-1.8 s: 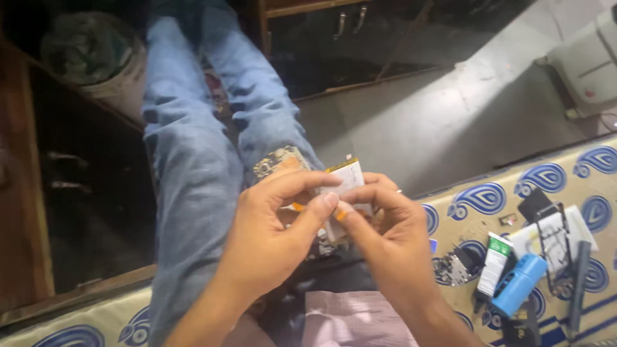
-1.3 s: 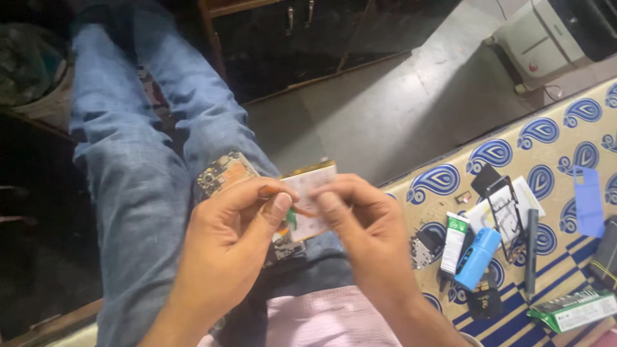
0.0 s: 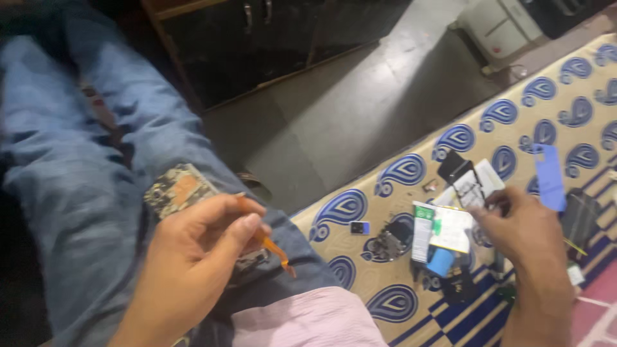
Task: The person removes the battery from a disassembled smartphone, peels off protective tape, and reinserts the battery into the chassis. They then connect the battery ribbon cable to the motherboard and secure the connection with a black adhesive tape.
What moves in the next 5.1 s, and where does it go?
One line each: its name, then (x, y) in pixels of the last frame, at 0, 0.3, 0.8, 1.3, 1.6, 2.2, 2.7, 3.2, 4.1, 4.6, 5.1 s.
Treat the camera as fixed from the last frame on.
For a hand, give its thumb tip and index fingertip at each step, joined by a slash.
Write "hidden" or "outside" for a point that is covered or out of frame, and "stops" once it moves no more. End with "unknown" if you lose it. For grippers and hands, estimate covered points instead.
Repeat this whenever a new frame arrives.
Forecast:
orange ribbon cable: (272, 247) (267, 235) (236, 222) (285, 188) (293, 190) (267, 215) (231, 222) (226, 236) (220, 239) stops
open smartphone chassis: (200, 206) (200, 206) (200, 206) (200, 206) (206, 231) (203, 240) stops
small black speaker module: (237, 269) (237, 269) (237, 269) (237, 269) (241, 271) (242, 275) stops
left hand: (250, 221)/(261, 217) (247, 213)/(256, 212) (215, 210)/(222, 198) (141, 193)/(134, 161) (175, 199)/(151, 165) (167, 212)/(159, 174) (167, 214)/(173, 178) (180, 215)/(175, 178) stops
right hand: (469, 211)/(492, 199) (325, 210)/(314, 187) (262, 232)/(251, 223) (299, 205)/(294, 187) (308, 207)/(304, 196) (280, 222)/(274, 208) (254, 226)/(245, 217) (245, 232)/(240, 227) (241, 237)/(235, 230) stops

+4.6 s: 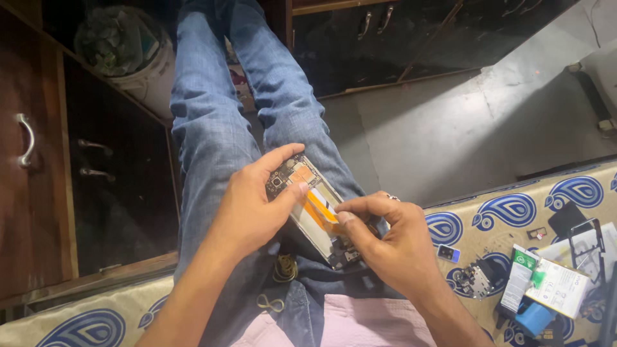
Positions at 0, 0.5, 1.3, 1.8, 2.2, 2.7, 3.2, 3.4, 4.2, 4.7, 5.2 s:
orange ribbon cable: (329, 214) (329, 217) (325, 218) (325, 219) (326, 219) (326, 219) (324, 218) (324, 216) (344, 229) (344, 225) (375, 198)
open smartphone chassis: (317, 210) (318, 211) (318, 211) (318, 213) (319, 213) (318, 213) (317, 212) (315, 210) (342, 234) (341, 234) (368, 207)
small black speaker module: (343, 254) (343, 256) (340, 257) (340, 257) (341, 257) (340, 258) (338, 256) (338, 253) (381, 193) (404, 183) (567, 227)
left hand: (301, 186)/(300, 149) (301, 187)/(300, 151) (299, 189)/(301, 151) (298, 191)/(302, 152) (299, 191)/(301, 154) (302, 189)/(303, 153) (299, 188)/(298, 151) (300, 189)/(299, 151) (310, 252)/(306, 222) (312, 243)/(311, 230) (339, 219)/(338, 205)
right hand: (346, 219)/(340, 210) (345, 222)/(339, 212) (340, 228)/(337, 214) (342, 227)/(338, 216) (342, 227)/(338, 215) (343, 227)/(338, 216) (339, 229)/(340, 208) (350, 229)/(347, 202) (378, 214)/(382, 176) (408, 193)/(409, 182) (563, 239)/(568, 218)

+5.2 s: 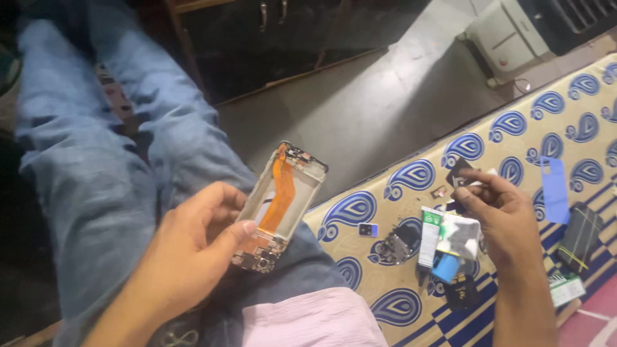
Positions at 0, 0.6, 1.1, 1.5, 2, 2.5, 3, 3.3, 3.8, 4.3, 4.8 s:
orange ribbon cable: (284, 196) (311, 181) (441, 206) (435, 213) (387, 229) (281, 245) (272, 248) stops
open smartphone chassis: (280, 206) (309, 192) (431, 215) (429, 222) (379, 236) (277, 258) (272, 256) stops
small black speaker module: (461, 183) (446, 211) hidden hidden hidden (407, 202) stops
left hand: (250, 226)/(249, 211) (280, 205)/(278, 189) (405, 223)/(400, 211) (431, 190)/(439, 158) (384, 184)/(392, 168) (255, 228)/(255, 189) (252, 232)/(245, 190) (255, 231)/(251, 200) (251, 230)/(246, 194) (243, 227)/(247, 206) (233, 230)/(243, 208)
right hand: (458, 195)/(461, 176) (448, 218)/(446, 203) (478, 195)/(465, 179) (472, 205)/(465, 187) (417, 206)/(404, 184) (302, 213)/(285, 190) (269, 208)/(252, 188) (266, 215)/(253, 199) (269, 224)/(252, 202) (275, 228)/(252, 196) (278, 227)/(265, 186)

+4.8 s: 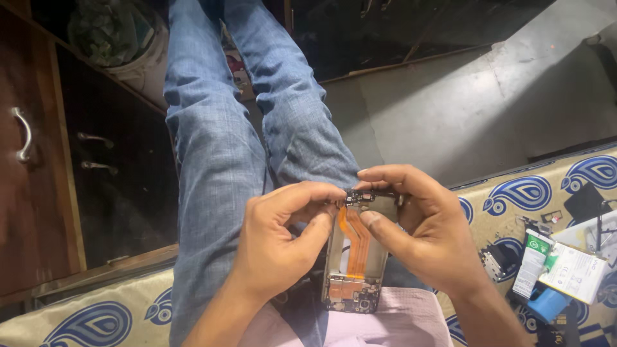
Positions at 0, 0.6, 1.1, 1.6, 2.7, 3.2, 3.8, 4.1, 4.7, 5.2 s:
orange ribbon cable: (361, 242) (357, 258) (358, 251) (358, 254) (359, 244) (360, 243) (357, 240) (357, 241) (361, 248) (361, 251)
right hand: (368, 220)/(362, 177) (344, 237)/(350, 187) (354, 229)/(355, 187) (352, 233)/(350, 198) (364, 221)/(355, 191) (381, 213)/(366, 189) (376, 208)/(370, 191) (375, 207)/(370, 190) (353, 218)/(347, 196) (357, 222)/(360, 178)

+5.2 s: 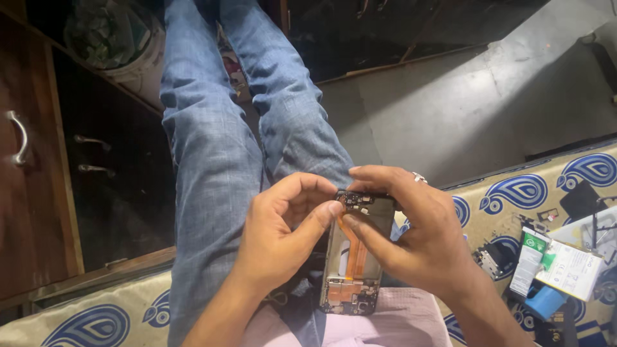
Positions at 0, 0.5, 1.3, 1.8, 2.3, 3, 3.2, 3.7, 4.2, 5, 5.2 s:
orange ribbon cable: (359, 250) (357, 250) (361, 239) (348, 226) (351, 226) (352, 226) (355, 231) (351, 225) (352, 228) (360, 234) (364, 252)
left hand: (334, 208)/(334, 195) (334, 210)/(336, 197) (331, 209)/(342, 192) (332, 210)/(340, 193) (327, 208)/(342, 192) (328, 207)/(333, 189) (329, 208)/(334, 190) (336, 212)/(342, 191) (341, 209)/(344, 194) (341, 211)/(346, 198) (343, 213)/(348, 199)
right hand: (354, 221)/(357, 177) (352, 225)/(355, 166) (346, 238)/(360, 216) (347, 239)/(356, 231) (350, 237)/(361, 231) (353, 237)/(362, 231) (350, 240)/(361, 233) (350, 238)/(360, 232) (350, 240)/(359, 232) (358, 240)/(370, 217) (368, 225)/(378, 185)

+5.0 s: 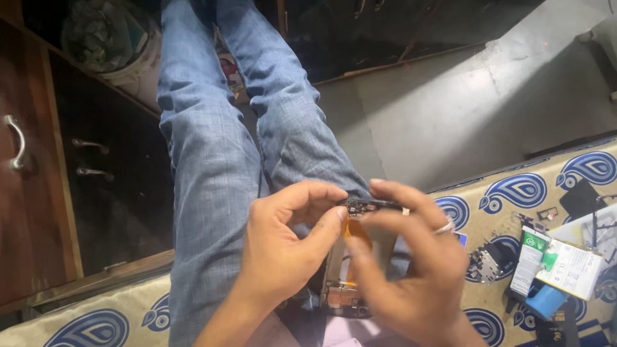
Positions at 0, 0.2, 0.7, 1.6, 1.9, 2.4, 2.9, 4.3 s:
orange ribbon cable: (359, 234) (363, 253) (363, 260) (366, 258) (367, 258) (368, 253) (364, 245) (360, 239)
left hand: (339, 211)/(344, 199) (342, 214)/(346, 199) (342, 219)/(352, 202) (347, 218)/(354, 206) (354, 227)/(355, 203) (341, 214)/(352, 196) (336, 213)/(346, 187) (336, 230)/(351, 182)
right hand: (356, 240)/(368, 218) (367, 226)/(376, 185) (363, 223)/(361, 210) (365, 224)/(361, 208) (367, 224)/(363, 207) (370, 223)/(364, 199) (386, 206)/(372, 192) (385, 200)/(373, 187)

